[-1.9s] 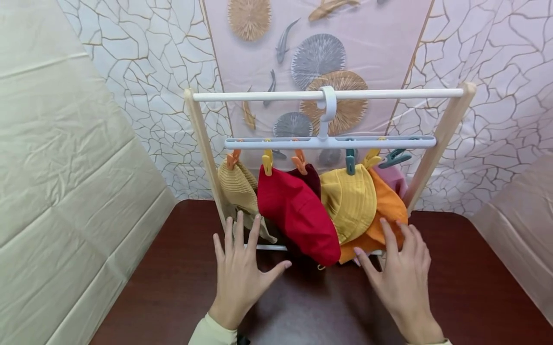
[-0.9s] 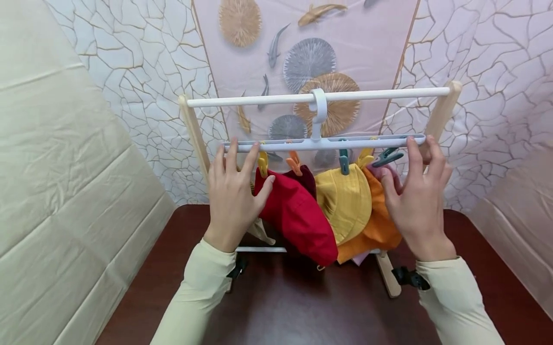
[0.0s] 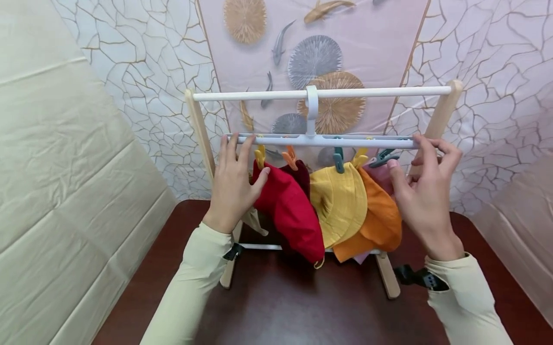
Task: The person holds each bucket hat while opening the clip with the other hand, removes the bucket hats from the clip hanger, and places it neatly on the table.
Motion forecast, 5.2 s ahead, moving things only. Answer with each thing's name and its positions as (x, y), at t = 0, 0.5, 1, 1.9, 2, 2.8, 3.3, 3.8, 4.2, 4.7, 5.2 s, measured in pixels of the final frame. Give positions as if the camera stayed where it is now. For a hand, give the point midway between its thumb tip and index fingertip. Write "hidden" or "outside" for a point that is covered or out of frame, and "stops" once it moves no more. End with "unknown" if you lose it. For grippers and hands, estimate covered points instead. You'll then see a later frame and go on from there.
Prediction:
wooden hanging rack with white rail: (330, 93) (330, 93) (325, 92) (332, 106) (333, 106) (333, 104) (330, 103) (322, 101) stops
pale blue clip hanger: (313, 141) (309, 146) (309, 146) (309, 146) (309, 146) (305, 156) (279, 153) (269, 151) stops
pink bucket hat: (380, 176) (380, 176) (380, 176) (380, 176) (380, 176) (380, 176) (380, 176) (380, 176) (380, 176) (383, 258) (387, 282)
left hand: (266, 153) (245, 167) (226, 196) (224, 210) (224, 212) (226, 213) (226, 212) (223, 213) (272, 221) (381, 226) (355, 200)
right hand: (404, 149) (419, 174) (410, 199) (420, 223) (426, 223) (401, 164) (368, 158) (359, 155) (355, 180) (362, 200) (370, 213)

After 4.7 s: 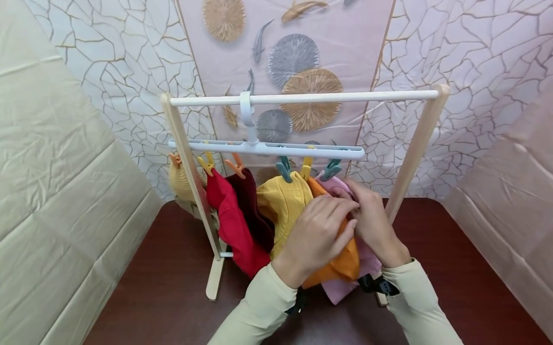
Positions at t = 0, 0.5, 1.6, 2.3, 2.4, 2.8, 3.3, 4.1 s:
pink bucket hat: (359, 235) (365, 254) (356, 278) (363, 267) (363, 268) (360, 272) (348, 280) (337, 286)
left hand: (358, 211) (335, 188) (342, 174) (324, 273) (326, 284) (332, 303) (323, 295) (330, 306)
right hand: (342, 189) (349, 201) (348, 219) (371, 216) (372, 215) (381, 215) (364, 222) (355, 224)

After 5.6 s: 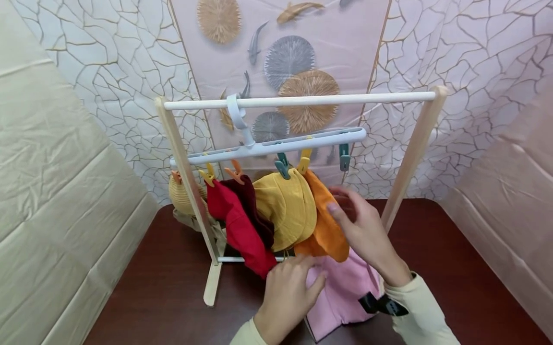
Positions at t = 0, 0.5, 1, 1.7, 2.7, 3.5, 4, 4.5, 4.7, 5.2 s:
pale blue clip hanger: (255, 149) (255, 149) (255, 149) (276, 149) (296, 142) (325, 141) (346, 140) (368, 142) (371, 140) (366, 143)
beige woven bucket hat: (182, 199) (182, 199) (182, 199) (182, 199) (182, 199) (182, 199) (182, 199) (182, 199) (281, 236) (271, 248)
orange bucket hat: (327, 222) (321, 231) (326, 239) (328, 237) (423, 197) stops
yellow bucket hat: (288, 207) (292, 206) (291, 205) (306, 191) (389, 175) stops
red bucket hat: (239, 228) (239, 228) (239, 228) (239, 228) (239, 228) (239, 228) (239, 228) (239, 228) (239, 228) (326, 228)
left hand: (328, 267) (296, 179) (296, 178) (314, 178) (236, 155) (256, 176) (277, 176) (298, 186) (291, 213) (276, 216)
right hand: (333, 195) (317, 187) (324, 191) (331, 181) (330, 153) (359, 136) (342, 153) (323, 177) (335, 186) (349, 208)

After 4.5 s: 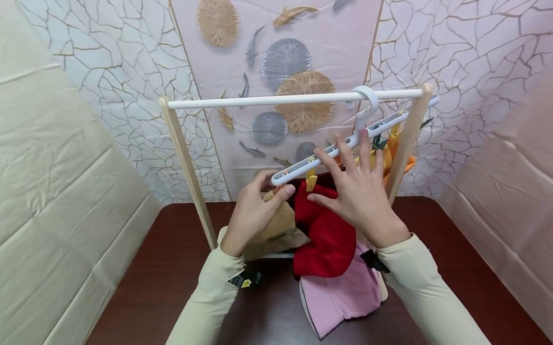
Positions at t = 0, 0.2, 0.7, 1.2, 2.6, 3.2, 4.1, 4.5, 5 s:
beige woven bucket hat: (276, 232) (275, 226) (265, 236) (275, 234) (280, 247) (275, 260) (263, 273) stops
red bucket hat: (326, 235) (326, 235) (320, 222) (330, 216) (333, 219) stops
left hand: (294, 183) (288, 209) (274, 211) (289, 207) (306, 196) (304, 193) (244, 254) (263, 240) (280, 286)
right hand: (319, 174) (330, 183) (345, 204) (352, 199) (296, 229) (293, 247) (309, 261) (318, 292) (305, 291)

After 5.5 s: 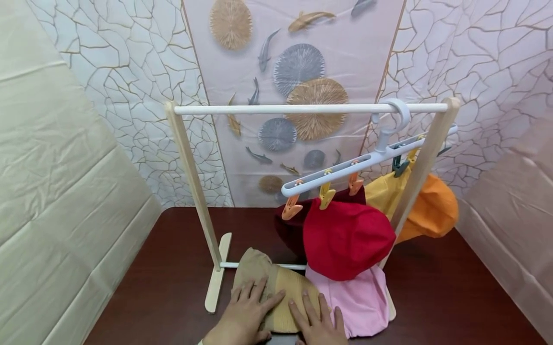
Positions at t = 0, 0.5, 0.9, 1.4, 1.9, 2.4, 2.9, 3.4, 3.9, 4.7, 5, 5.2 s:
pale blue clip hanger: (378, 156) (378, 156) (378, 156) (376, 156) (337, 158) (313, 156) (310, 151) (301, 150) (279, 148) (275, 156) stops
beige woven bucket hat: (272, 292) (273, 292) (277, 306) stops
orange bucket hat: (431, 209) (431, 209) (431, 209) (431, 209) (431, 209) (431, 209) (431, 209) (431, 209) (431, 209) (353, 217) stops
yellow bucket hat: (387, 194) (387, 194) (387, 194) (387, 194) (387, 194) (387, 194) (387, 194) (387, 194) (387, 194) (319, 218) (325, 216) (324, 219)
left hand: (285, 312) (283, 311) (288, 211) (302, 180) (254, 162) (230, 152) (250, 152) (252, 155) (254, 152) (304, 188) (329, 193) (325, 195)
right hand: (297, 318) (292, 323) (284, 319) (319, 313) (364, 267) (384, 173) (368, 161) (376, 163) (360, 169) (355, 204) (354, 209) (357, 204)

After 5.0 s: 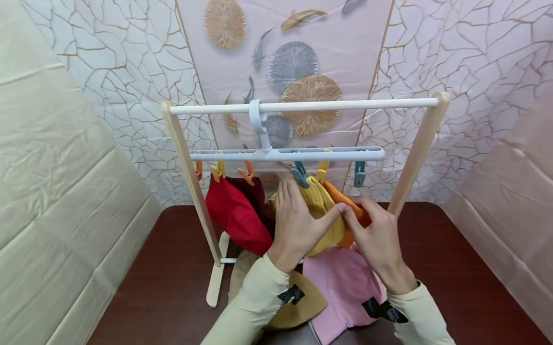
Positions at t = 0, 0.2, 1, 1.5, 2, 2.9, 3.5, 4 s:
pale blue clip hanger: (271, 154) (271, 154) (238, 149) stops
orange bucket hat: (347, 211) (345, 212) (318, 220) (307, 217) (299, 247) (296, 262) (318, 278) (344, 268)
yellow bucket hat: (318, 209) (317, 212) (273, 216) (268, 203) (256, 195) (263, 209) (268, 219) (268, 219)
left hand: (324, 188) (320, 190) (279, 188) (270, 180) (260, 183) (286, 188) (283, 186) (313, 279)
right hand: (349, 203) (351, 198) (327, 170) (314, 215) (302, 216) (298, 230) (318, 253) (364, 241)

